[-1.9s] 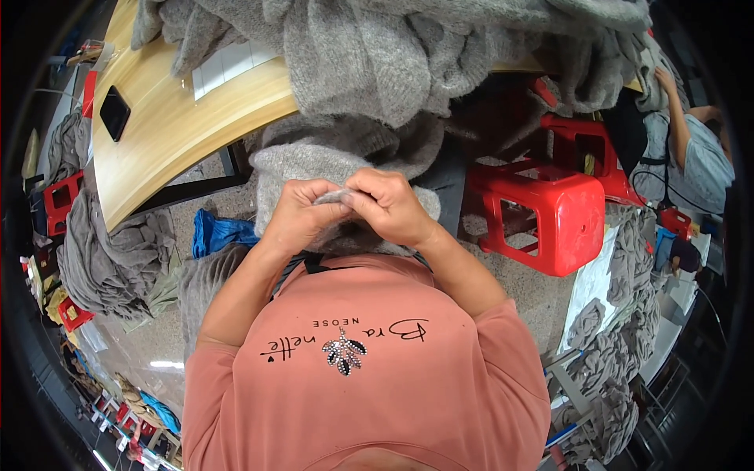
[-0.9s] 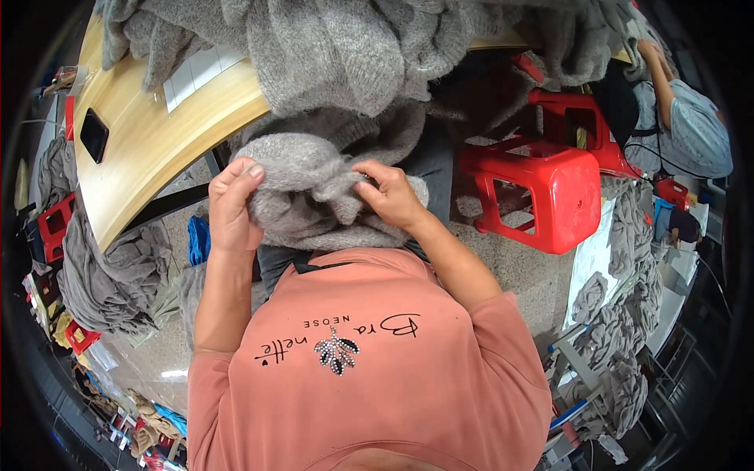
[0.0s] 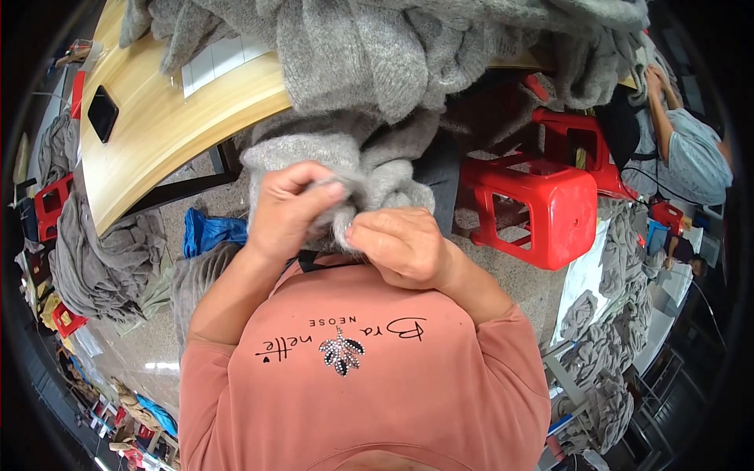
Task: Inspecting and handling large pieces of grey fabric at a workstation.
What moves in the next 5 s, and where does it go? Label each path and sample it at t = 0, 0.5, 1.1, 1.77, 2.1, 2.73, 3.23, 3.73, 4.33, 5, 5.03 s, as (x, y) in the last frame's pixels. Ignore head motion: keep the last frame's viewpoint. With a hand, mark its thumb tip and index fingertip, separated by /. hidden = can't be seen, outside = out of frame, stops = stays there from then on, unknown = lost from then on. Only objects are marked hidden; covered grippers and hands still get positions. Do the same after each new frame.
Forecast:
grey knitted cardigan: (336, 177) (362, 170) (410, 185) (399, 170) (415, 168) (347, 188) (333, 188) (368, 182) (338, 178) (367, 174) (369, 172)
left hand: (337, 185)/(338, 188) (310, 193)/(315, 196) (331, 160)/(339, 150) (329, 155)/(334, 148) (367, 169)/(368, 167) (347, 159)/(342, 153) (308, 171)/(308, 178) (327, 148)/(328, 154) (332, 178)/(318, 169) (336, 172)/(335, 169) (336, 168)/(336, 166)
right hand: (367, 237)/(355, 232) (336, 228)/(349, 225) (381, 188)/(386, 179) (355, 177)/(362, 174) (371, 161)/(378, 156) (383, 233)/(378, 223) (380, 176)/(381, 173) (442, 204)/(448, 190) (383, 221)/(387, 220) (366, 213)/(363, 207) (368, 209)/(366, 202)

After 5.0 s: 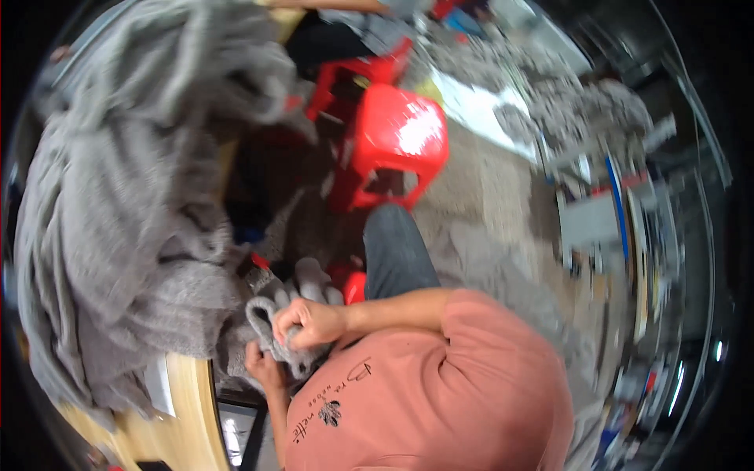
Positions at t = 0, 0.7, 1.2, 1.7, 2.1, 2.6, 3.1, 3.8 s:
grey knitted cardigan: (283, 318) (406, 245) (547, 150) (520, 222) hidden hidden hidden hidden
grey knitted cardigan: hidden hidden hidden hidden hidden (97, 230) (41, 297) (179, 352)
left hand: (270, 343)/(268, 341) (349, 203)/(331, 195) (600, 151)/(591, 137) (441, 234)/(439, 231) (327, 260)/(323, 260) (137, 278)/(122, 255) (34, 328)/(34, 324) (307, 384)/(290, 373)
right hand: (294, 347)/(288, 346) (384, 336)/(381, 331) (396, 309)/(392, 307) (390, 298)/(386, 297) (353, 332)/(354, 328) (340, 327)/(340, 326) (341, 324)/(345, 324) (304, 278)/(271, 303)

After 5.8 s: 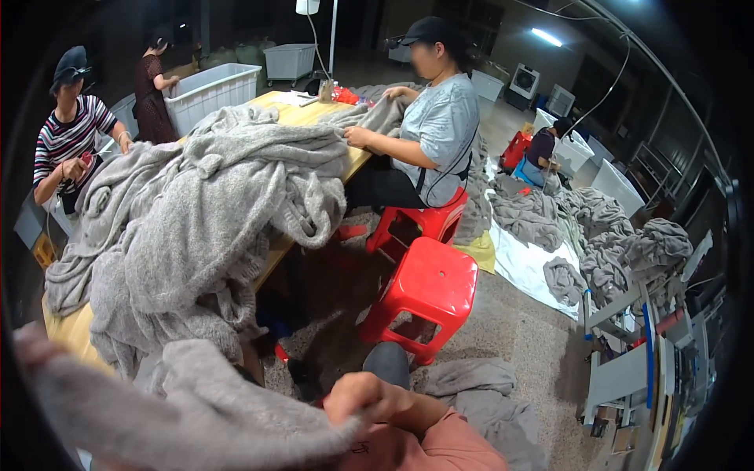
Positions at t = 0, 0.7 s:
grey knitted cardigan: (194, 406) (247, 394)
right hand: (374, 441)/(350, 441) (309, 374)/(310, 381)

